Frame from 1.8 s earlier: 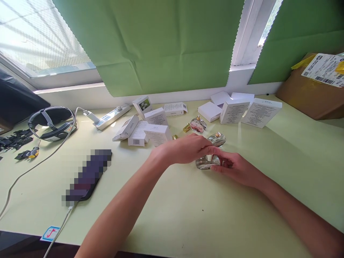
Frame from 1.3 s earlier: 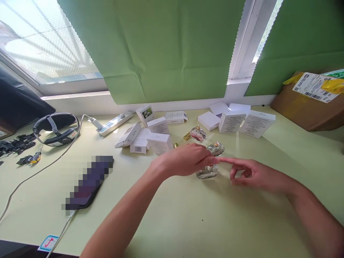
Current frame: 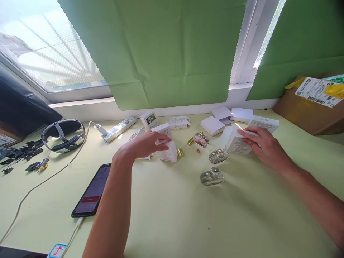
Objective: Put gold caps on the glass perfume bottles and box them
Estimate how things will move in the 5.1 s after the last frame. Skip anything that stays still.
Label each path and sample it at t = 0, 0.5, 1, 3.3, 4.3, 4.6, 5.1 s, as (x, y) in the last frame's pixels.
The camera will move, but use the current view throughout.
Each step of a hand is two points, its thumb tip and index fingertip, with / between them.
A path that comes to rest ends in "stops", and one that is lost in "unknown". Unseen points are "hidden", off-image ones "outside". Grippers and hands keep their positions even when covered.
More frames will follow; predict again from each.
white perfume box with flower picture: (179, 122) (179, 122) (179, 122) (200, 132) (216, 134) (217, 137) (219, 139)
white perfume box with printed text: (264, 125) (261, 128) (269, 127) (273, 123) stops
left hand: (169, 146)/(171, 142) (169, 146)/(169, 142) (167, 147)/(168, 141) (193, 148)/(194, 110) (198, 145)/(209, 124) (201, 150)/(213, 126) (203, 155)/(215, 126)
right hand: (244, 140)/(234, 131) (262, 124)/(263, 115) (271, 121)/(272, 113) (233, 127)/(217, 120) (226, 116)/(221, 109) stops

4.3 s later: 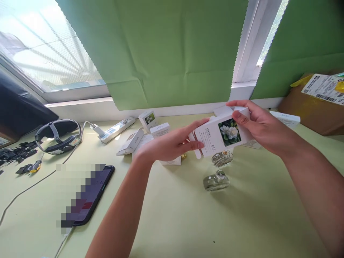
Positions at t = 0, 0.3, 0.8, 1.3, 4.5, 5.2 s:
white perfume box with flower picture: (221, 134) (222, 137) (224, 140) (226, 143) (223, 114) (195, 138)
left hand: (203, 146)/(214, 122) (205, 151)/(219, 124) (208, 157)/(221, 123) (203, 150)/(222, 125) (224, 126)/(225, 102) (188, 144)/(200, 114)

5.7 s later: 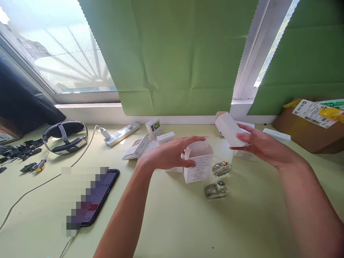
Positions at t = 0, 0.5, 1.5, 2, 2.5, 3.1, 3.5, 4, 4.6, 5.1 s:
white perfume box with flower picture: (198, 164) (204, 163) (206, 166) (205, 167) (206, 170) stops
plain white cardboard insert sleeve: (223, 132) (236, 131) (223, 129) (210, 140) (207, 146) (203, 150) (203, 150) (202, 149) (203, 149) (207, 151)
left hand: (194, 162)/(204, 138) (199, 166)/(211, 147) (206, 158)/(210, 148) (198, 163)/(199, 161) (199, 160)/(201, 162) (195, 163)/(204, 156) (199, 161)/(196, 154) (197, 161)/(195, 152) (196, 160)/(198, 144) (202, 149)/(203, 145)

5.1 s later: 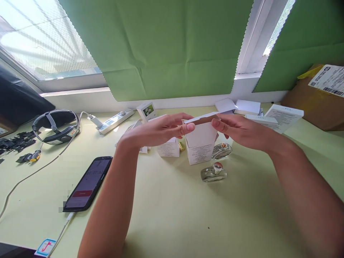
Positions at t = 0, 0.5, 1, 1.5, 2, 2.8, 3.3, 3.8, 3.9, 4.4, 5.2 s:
clear glass perfume bottle with shiny cap: (214, 173) (214, 173) (214, 173) (214, 173) (214, 173) (212, 172) (211, 172) (208, 134) (204, 137) (199, 144) (197, 153)
plain white cardboard insert sleeve: (200, 131) (201, 136) (200, 139) (203, 146) (203, 148) hidden hidden hidden hidden hidden hidden
left hand: (193, 129)/(197, 125) (197, 136)/(201, 129) (193, 131)/(200, 129) (195, 143)/(208, 137) (198, 147)/(206, 141) (192, 134)/(195, 134) (190, 134)/(194, 134) (191, 136)/(196, 135) (190, 136)/(196, 136) (194, 135)/(196, 136) (200, 145)/(198, 146)
right hand: (213, 126)/(202, 128) (212, 131)/(209, 128) (209, 139)/(207, 131) (209, 151)/(203, 136) (212, 152)/(201, 132) (224, 180)/(218, 171) (222, 175)/(218, 171) (223, 143)/(212, 128) (218, 144)/(210, 131) (204, 149)/(203, 145) (202, 149)/(205, 146)

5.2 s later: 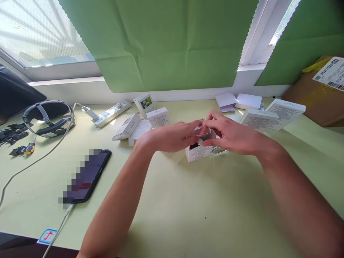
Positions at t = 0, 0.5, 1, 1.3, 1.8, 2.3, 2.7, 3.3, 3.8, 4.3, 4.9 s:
left hand: (201, 139)/(198, 140) (193, 142)/(201, 133) (199, 144)/(203, 139) (197, 139)/(196, 145) (195, 146)/(202, 141) (195, 146)/(203, 139) (195, 146)/(204, 142) (195, 149)/(203, 144) (197, 151)/(204, 143) (198, 149)/(201, 144) (198, 147)/(203, 143)
right hand: (203, 143)/(206, 140) (215, 137)/(205, 132) (214, 146)/(203, 142) (215, 154)/(204, 145) (208, 140)/(208, 144) (210, 150)/(202, 142) (207, 147)/(201, 143) (207, 147)/(202, 144) (210, 148)/(200, 142) (208, 147)/(200, 142) (206, 146)/(202, 143)

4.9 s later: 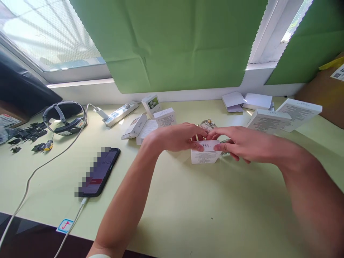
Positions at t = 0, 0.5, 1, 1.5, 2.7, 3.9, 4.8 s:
white perfume box with flower picture: (205, 152) (206, 152) (206, 151) (200, 124) (183, 104) stops
pinkish glass perfume bottle: (208, 125) (208, 125) (208, 125) (208, 125) (208, 125) (210, 125) (219, 124)
left hand: (204, 147)/(209, 143) (204, 146)/(210, 135) (207, 154)/(214, 139) (200, 117)/(204, 103) (198, 133)/(189, 129) (196, 128)/(197, 125) (193, 126)/(197, 129)
right hand: (212, 147)/(208, 144) (247, 111)/(246, 109) (244, 116)/(244, 113) (249, 115)/(247, 113) (228, 116)/(227, 116) (210, 128)/(212, 124) (215, 127)/(215, 121)

